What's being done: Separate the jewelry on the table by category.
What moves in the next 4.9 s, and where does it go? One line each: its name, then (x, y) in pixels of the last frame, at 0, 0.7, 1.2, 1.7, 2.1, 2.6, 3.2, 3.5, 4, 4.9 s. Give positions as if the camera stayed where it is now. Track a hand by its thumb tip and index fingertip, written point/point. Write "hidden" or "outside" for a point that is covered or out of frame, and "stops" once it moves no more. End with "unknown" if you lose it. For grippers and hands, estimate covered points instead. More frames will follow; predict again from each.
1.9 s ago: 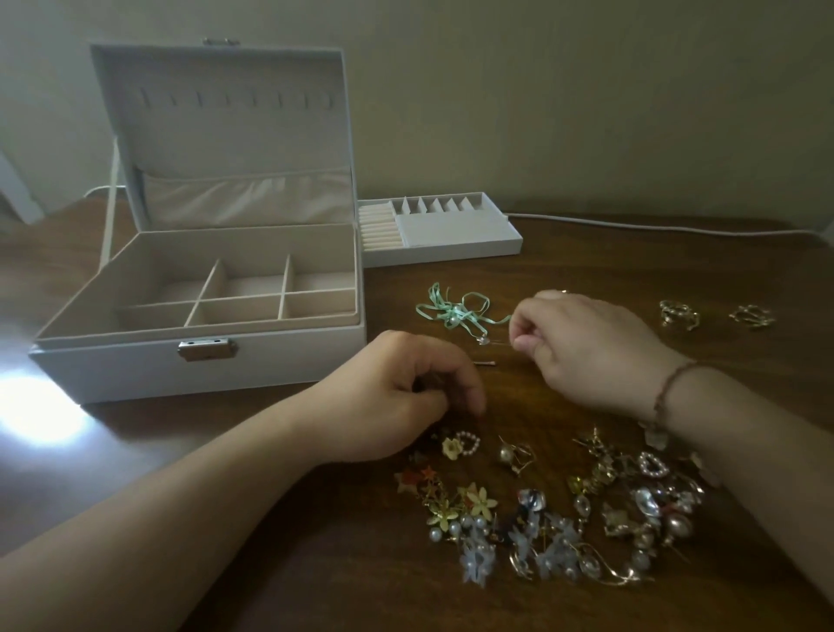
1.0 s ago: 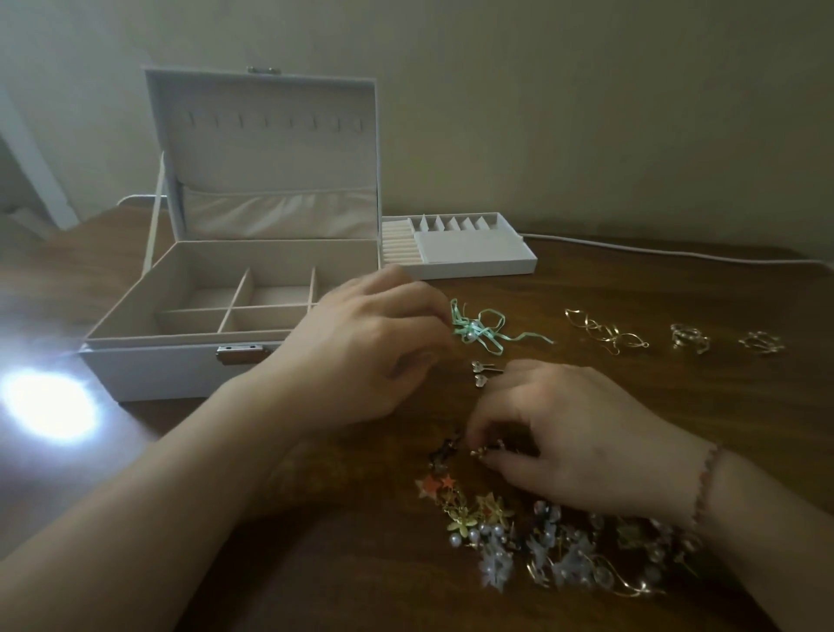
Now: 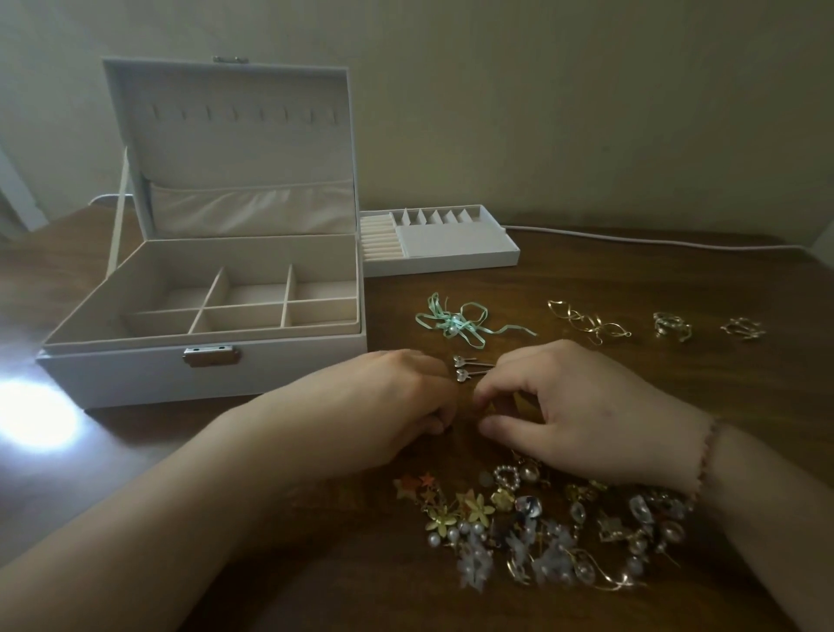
dark purple earring: hidden (454, 408) (562, 353) (528, 369) stops
dark purple earring: (506, 528) (506, 528) (506, 528) (506, 528) (509, 533) (525, 502) (506, 424) (569, 349) (545, 356) (548, 373)
pale flower cluster earring: (545, 552) (545, 552) (545, 552) (545, 552) (545, 552) (545, 552) (545, 552) (545, 552) (545, 552) (518, 539)
left hand: (441, 421)/(451, 424) (451, 409)/(458, 406) (463, 408)/(477, 395) (460, 422)/(479, 422) (457, 413)/(473, 410) (457, 414)/(474, 412) (491, 388)/(489, 430) (472, 394)/(480, 398) (491, 419)/(503, 364) (473, 398)/(489, 372)
right hand: (470, 424)/(460, 408) (452, 408)/(441, 392) (568, 348)/(565, 342) (532, 372)/(534, 368) (505, 528)/(473, 512) (530, 498)/(509, 489) (526, 424)/(507, 399) (566, 348)/(550, 336) (524, 370)/(503, 352) (502, 544)/(484, 530)

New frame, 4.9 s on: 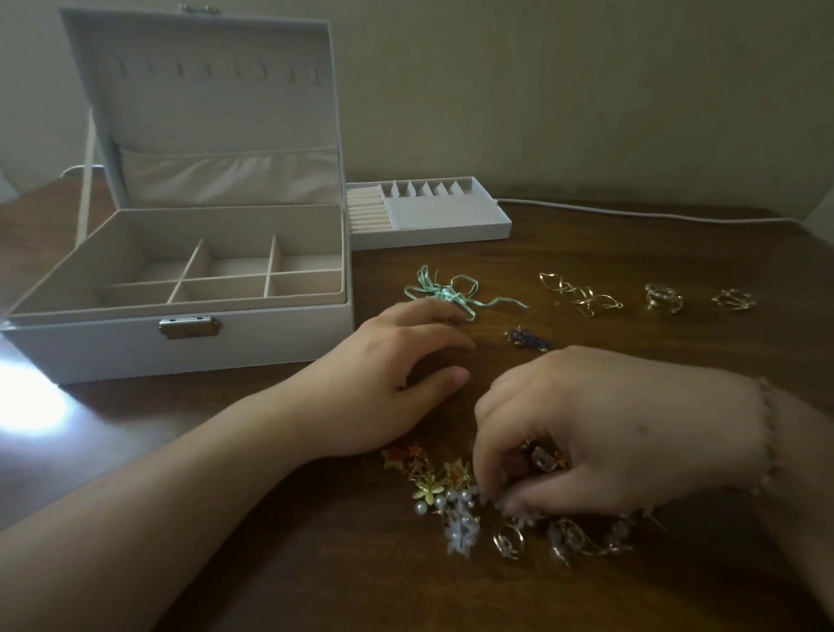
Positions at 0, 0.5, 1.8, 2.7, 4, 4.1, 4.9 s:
pale flower cluster earring: (506, 504) (633, 305) hidden hidden hidden hidden hidden
pale flower cluster earring: (461, 530) (461, 530) (501, 374) hidden hidden hidden hidden
flower earring with pearl drops: (456, 476) (456, 476) (456, 476) (456, 476) (477, 368) (490, 339) (498, 319)
flower earring with pearl drops: (429, 489) (429, 489) (429, 489) (429, 489) (460, 421) (465, 405) (473, 375)
orange star chain earring: (416, 453) (416, 453) (416, 453) (416, 453) (465, 450) (461, 453) (446, 437)
orange star chain earring: (395, 459) (395, 459) (395, 459) (395, 459) (417, 455) (425, 448) (438, 422)
left hand: (462, 369)/(478, 343) (471, 372)/(490, 348) (495, 378)/(495, 358) (462, 356)/(502, 360) (458, 291)/(501, 340) (463, 288)/(500, 339) (470, 352)/(479, 352)
right hand: (489, 511)/(472, 497) (656, 280)/(656, 279) (535, 265)/(448, 309) (569, 324)/(564, 306) (478, 351)/(484, 380) (493, 327)/(495, 359) (506, 302)/(494, 328)

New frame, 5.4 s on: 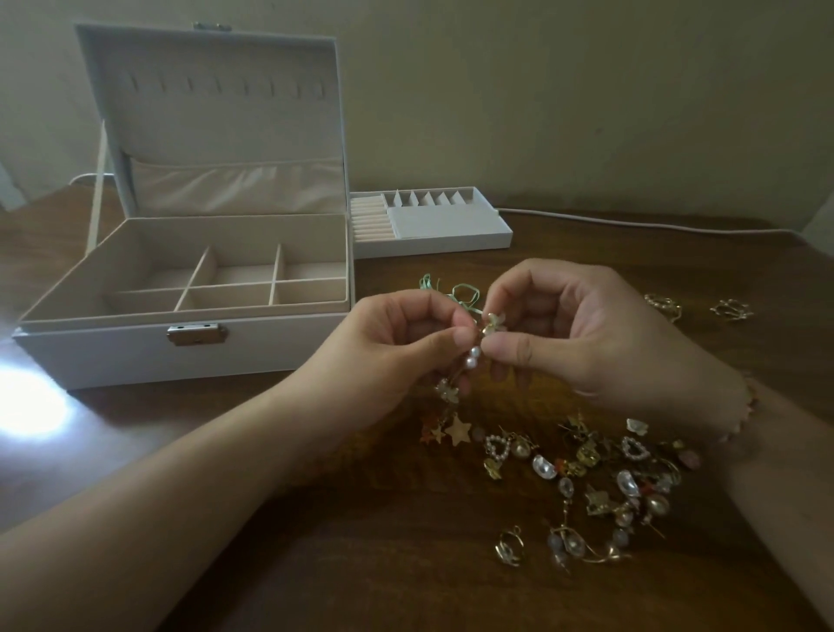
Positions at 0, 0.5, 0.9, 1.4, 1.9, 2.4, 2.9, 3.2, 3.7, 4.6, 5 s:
flower earring with pearl drops: (491, 327) (496, 319) (500, 332) (487, 357) (458, 465) (458, 465) (458, 465) (458, 465) (458, 465) (448, 461) (456, 453)
flower earring with pearl drops: (450, 387) (450, 368) (438, 359) (447, 384) (438, 361) (420, 341) (417, 310) (417, 317) (434, 321) (419, 307) (440, 307)
orange star chain earring: (431, 430) (441, 411) (433, 404) (423, 429) (429, 412) (410, 389) (431, 349) (443, 341) (434, 395) (418, 495) (418, 495)
orange star chain earring: (456, 429) (451, 420) (441, 411) (428, 441) (436, 422) (411, 408) hidden hidden hidden (446, 507) (446, 507)
left hand: (474, 341)/(484, 341) (465, 350)/(482, 328) (456, 341)/(473, 323) (480, 370)/(488, 351) (459, 338)/(472, 304) (445, 311)/(445, 298) (432, 281)/(430, 268) (433, 291)/(435, 278) (454, 308)/(449, 291) (443, 295)/(438, 283) (440, 312)/(444, 295)
right hand: (485, 349)/(483, 322) (490, 338)/(477, 311) (494, 350)/(480, 324) (514, 354)/(483, 339) (458, 385)/(441, 360) (441, 462)/(441, 425) (441, 369)/(440, 346) (471, 326)/(460, 333) (461, 339)/(457, 334) (440, 475)/(425, 427) (449, 466)/(451, 443)

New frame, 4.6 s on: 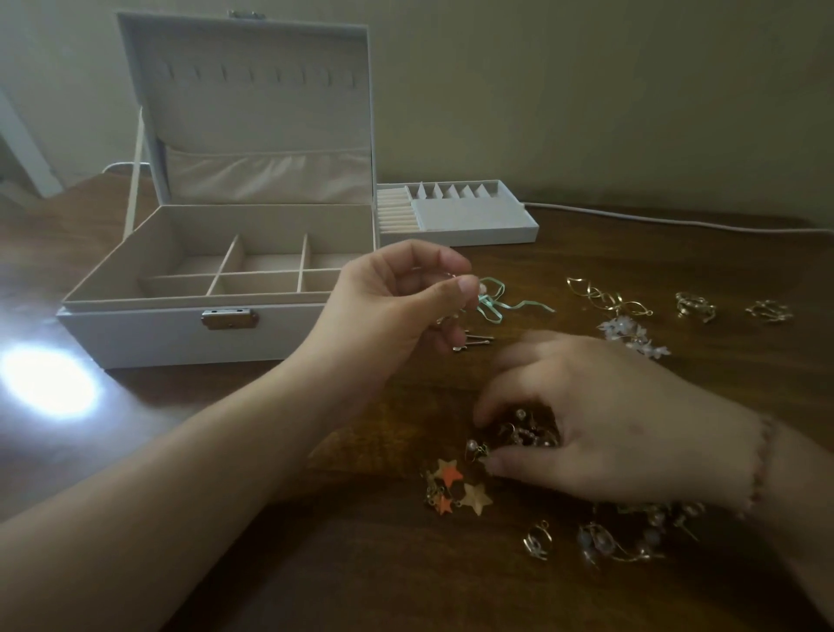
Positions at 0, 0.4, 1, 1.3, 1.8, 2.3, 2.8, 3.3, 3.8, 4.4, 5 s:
flower earring with pearl drops: (480, 452) (487, 444) (518, 320) (505, 338) (499, 334) (502, 328) (737, 217) (734, 333) (707, 341) (721, 352) (721, 352)
flower earring with pearl drops: (453, 297) (473, 298) (497, 327) (492, 333) (491, 332) (494, 329) (724, 230) (725, 337) (701, 338) stops
orange star chain earring: (444, 485) (444, 485) (444, 485) (444, 485) (444, 485) (444, 485) (444, 485) (444, 485) (444, 485) (448, 483) (446, 521)
orange star chain earring: (472, 498) (472, 498) (472, 498) (472, 498) (472, 498) (472, 498) (472, 498) (472, 498) (472, 498) (472, 498) (455, 551)
left hand: (478, 285)/(472, 273) (473, 303)/(477, 286) (489, 325)/(514, 307) (504, 356)/(509, 316) (503, 353)/(495, 216) (500, 353)/(494, 177) (537, 399)/(572, 306) (528, 405)/(572, 332) (490, 373)/(543, 355) (452, 490)/(479, 459) (434, 502)/(471, 483)
right hand: (471, 465)/(453, 418) (478, 458)/(480, 434) (524, 341)/(523, 329) (517, 343)/(498, 337) (495, 340)/(484, 285) (492, 330)/(484, 324) (746, 215)/(730, 211) (743, 322)/(731, 331) (688, 324)/(690, 317) (490, 523)/(478, 477) (467, 627)/(477, 593)

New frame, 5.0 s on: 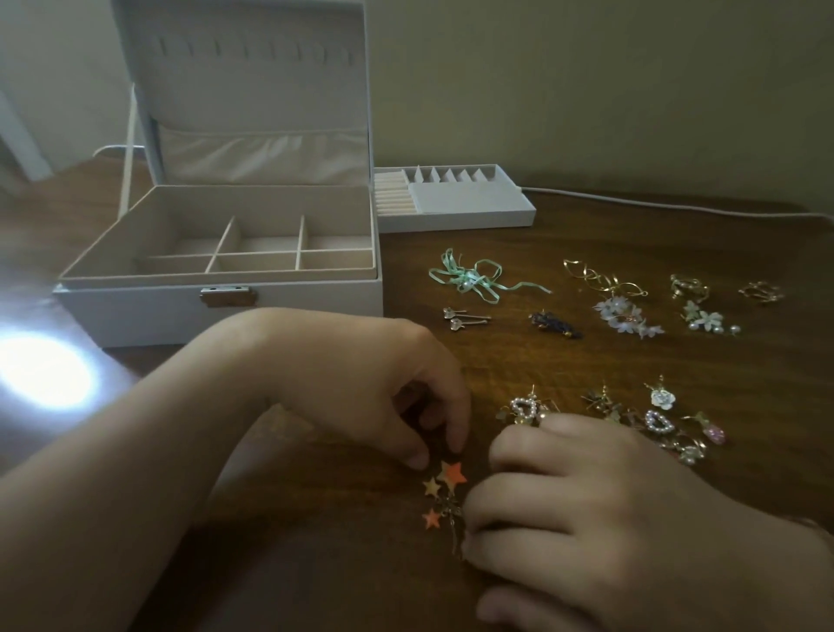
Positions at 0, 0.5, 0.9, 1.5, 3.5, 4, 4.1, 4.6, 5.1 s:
orange star chain earring: (444, 490) (435, 470) (430, 457) (421, 453) (403, 385) hidden hidden hidden (501, 364)
orange star chain earring: (453, 519) (460, 511) (463, 513) (455, 498) (472, 472) hidden hidden hidden (529, 401)
left hand: (433, 472)/(469, 454) (433, 446)/(454, 439) (421, 429)/(454, 433) (421, 444)/(447, 436) (395, 356)/(441, 363) unknown
right hand: (465, 585)/(474, 556) (478, 550)/(471, 525) (478, 559)/(489, 540) (482, 546)/(484, 521) (496, 559)/(518, 543) unknown

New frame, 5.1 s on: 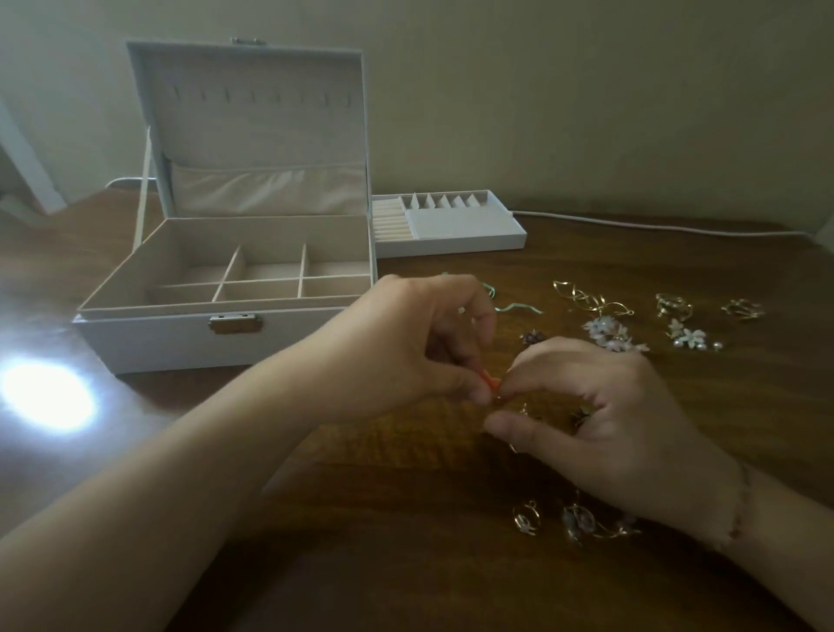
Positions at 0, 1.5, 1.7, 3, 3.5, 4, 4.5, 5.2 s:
orange star chain earring: (491, 384) (745, 340) (745, 340) (745, 340) (745, 340) (745, 340) (745, 340) hidden
orange star chain earring: (516, 420) hidden hidden (793, 359) (793, 359) (793, 359) (793, 359) hidden
pearl heart earring: hidden (504, 428) (506, 429) (479, 451) stops
round pearl earring: (535, 434) (535, 434) (535, 434) (541, 436) (513, 466) (531, 481) stops
small gold drop earring: hidden hidden hidden hidden (607, 447) (558, 387) (536, 391) hidden
small gold drop earring: hidden hidden hidden hidden (501, 436) (481, 414) (462, 394) (461, 372)
left hand: (490, 406)/(487, 351) (524, 430)/(544, 390) (522, 471)/(528, 430) (529, 475)/(560, 423) (493, 415)/(528, 418) (502, 443)/(518, 437) (474, 375)/(487, 366) (484, 382)/(501, 363)
right hand: (491, 415)/(491, 397) (752, 325)/(733, 300) (666, 297)/(654, 277) (598, 418)/(566, 416) (596, 434)/(590, 438) (574, 391)/(562, 379) (532, 373)/(520, 368) (585, 387)/(557, 376)

